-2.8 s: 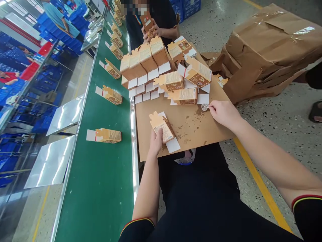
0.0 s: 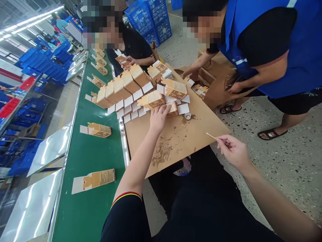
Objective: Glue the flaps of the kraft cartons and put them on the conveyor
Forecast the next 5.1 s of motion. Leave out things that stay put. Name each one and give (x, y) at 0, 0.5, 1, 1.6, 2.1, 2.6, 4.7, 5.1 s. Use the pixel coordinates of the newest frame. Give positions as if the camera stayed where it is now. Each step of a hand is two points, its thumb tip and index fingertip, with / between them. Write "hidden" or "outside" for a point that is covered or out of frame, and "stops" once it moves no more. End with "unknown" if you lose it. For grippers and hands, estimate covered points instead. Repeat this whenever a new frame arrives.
cotton swab: (211, 136) (194, 115) (194, 114) (176, 153) (185, 146) (186, 145) (192, 114) (191, 133)
kraft carton: (170, 109) (152, 149) (154, 145) (150, 145) (158, 148) (128, 164) (86, 161) (86, 161)
kraft carton: (175, 89) (175, 89) (175, 89) (175, 89) (175, 89) (175, 89) (153, 153) (149, 149)
left hand: (166, 115)/(171, 108) (142, 156)/(148, 147) (157, 146)/(143, 142) (159, 149)/(147, 143) (171, 153)/(156, 148) (143, 162)/(128, 164) (147, 152)/(143, 153) (147, 150)/(135, 147)
right hand: (215, 138)/(215, 144) (199, 117)/(200, 121) (196, 115)/(197, 118) (180, 153)/(181, 158) (189, 148)/(190, 152) (190, 146)/(191, 150) (195, 115)/(196, 118) (193, 135)/(194, 139)

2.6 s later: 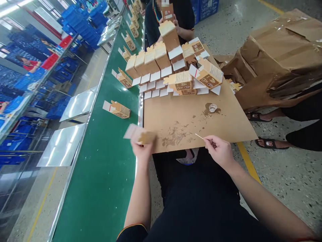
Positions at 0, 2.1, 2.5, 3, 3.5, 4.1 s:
cotton swab: (200, 137) (216, 108) (209, 127) (187, 141) (201, 138) (205, 142)
kraft carton: (141, 136) (118, 81) stops
kraft carton: (209, 74) (163, 134) (163, 128) (166, 127) (175, 132) (160, 131)
left hand: (153, 139)/(139, 136) (158, 132)/(153, 132) (160, 129)/(149, 124) (164, 128)/(155, 122) (181, 138)/(165, 128) (166, 135)/(151, 129)
right hand: (204, 139)/(203, 143) (218, 110)/(218, 114) (211, 129)/(210, 133) (190, 142)/(189, 147) (205, 140)/(203, 145) (210, 145)/(208, 149)

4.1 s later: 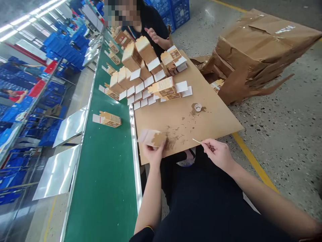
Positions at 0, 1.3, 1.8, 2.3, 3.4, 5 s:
cotton swab: (197, 141) (217, 109) hidden hidden (202, 107) (188, 140)
kraft carton: (152, 138) (101, 138) stops
kraft carton: (164, 87) (166, 93) (142, 133) (145, 130) (140, 142) (117, 159)
kraft carton: (171, 96) hidden (172, 92) (156, 109) (146, 123) (146, 123)
left hand: (160, 141)/(146, 138) (167, 102)/(170, 89) (141, 144)/(145, 134) (146, 130)/(142, 126) (149, 145)/(143, 141) (139, 153)/(121, 159)
right hand: (202, 143)/(202, 148) (222, 111)/(218, 113) (181, 85)/(183, 88) (163, 111)/(167, 112) (204, 110)/(205, 114) (192, 141)/(192, 146)

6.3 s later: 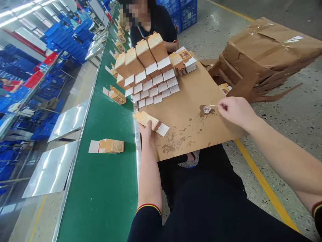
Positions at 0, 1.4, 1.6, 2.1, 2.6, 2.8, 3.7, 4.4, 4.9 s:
cotton swab: (213, 106) (184, 134) (187, 141) (206, 135) (215, 107) (211, 108) stops
kraft carton: hidden (159, 128) (158, 128) (115, 157) (110, 147) stops
right hand: (220, 107)/(220, 111) (189, 137)/(189, 141) (192, 143)/(192, 148) (211, 138)/(211, 142) (221, 110)/(220, 112) (217, 108)/(217, 111) (221, 99)/(225, 96) (181, 67)/(181, 71) (176, 68)/(173, 72)

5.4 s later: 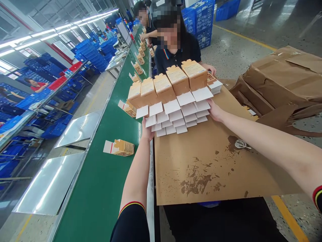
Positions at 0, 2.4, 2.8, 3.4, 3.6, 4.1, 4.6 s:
cotton swab: (245, 145) (241, 143) (239, 143) (239, 142) (239, 142) (242, 140) (218, 181)
stack of kraft cartons: (172, 98) (182, 135) stops
kraft carton: (134, 95) (123, 124) (115, 133) (96, 153) (88, 162) (155, 186) (157, 182)
left hand: (143, 114)/(152, 112) (124, 119)/(127, 119) unknown
right hand: (202, 96)/(197, 100) (238, 148)/(237, 141) (235, 147)/(236, 137) (236, 146)/(234, 141) (239, 143)/(237, 143) (244, 141)/(244, 144) (229, 179)/(227, 181)

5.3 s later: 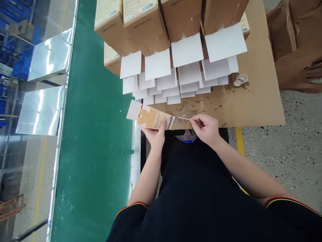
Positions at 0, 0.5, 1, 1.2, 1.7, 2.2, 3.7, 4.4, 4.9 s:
cotton swab: (185, 119) (195, 121) (202, 120) (190, 119) (187, 128) (191, 126) (193, 127) (181, 130) (185, 137)
kraft carton: (152, 118) (157, 121) (106, 132) (105, 129) (115, 63) stops
kraft carton: (112, 59) (112, 59) (112, 59) (112, 59) (112, 59) (108, 55) (151, 112) (149, 118) (150, 119)
left hand: (163, 118)/(142, 113) (170, 120)/(145, 117) (129, 125)/(100, 132) (125, 125)/(104, 129) (84, 125)/(75, 118) (97, 56)/(100, 58) (167, 116)/(143, 115) (150, 118)/(152, 109) (144, 119)/(150, 109)
right hand: (189, 120)/(189, 124) (201, 122)/(201, 127) (207, 117)/(211, 127) (195, 116)/(199, 125) (190, 124)/(194, 132) (197, 121)/(199, 129) (199, 128)/(199, 135) (188, 125)/(187, 131) (193, 132)/(189, 137)

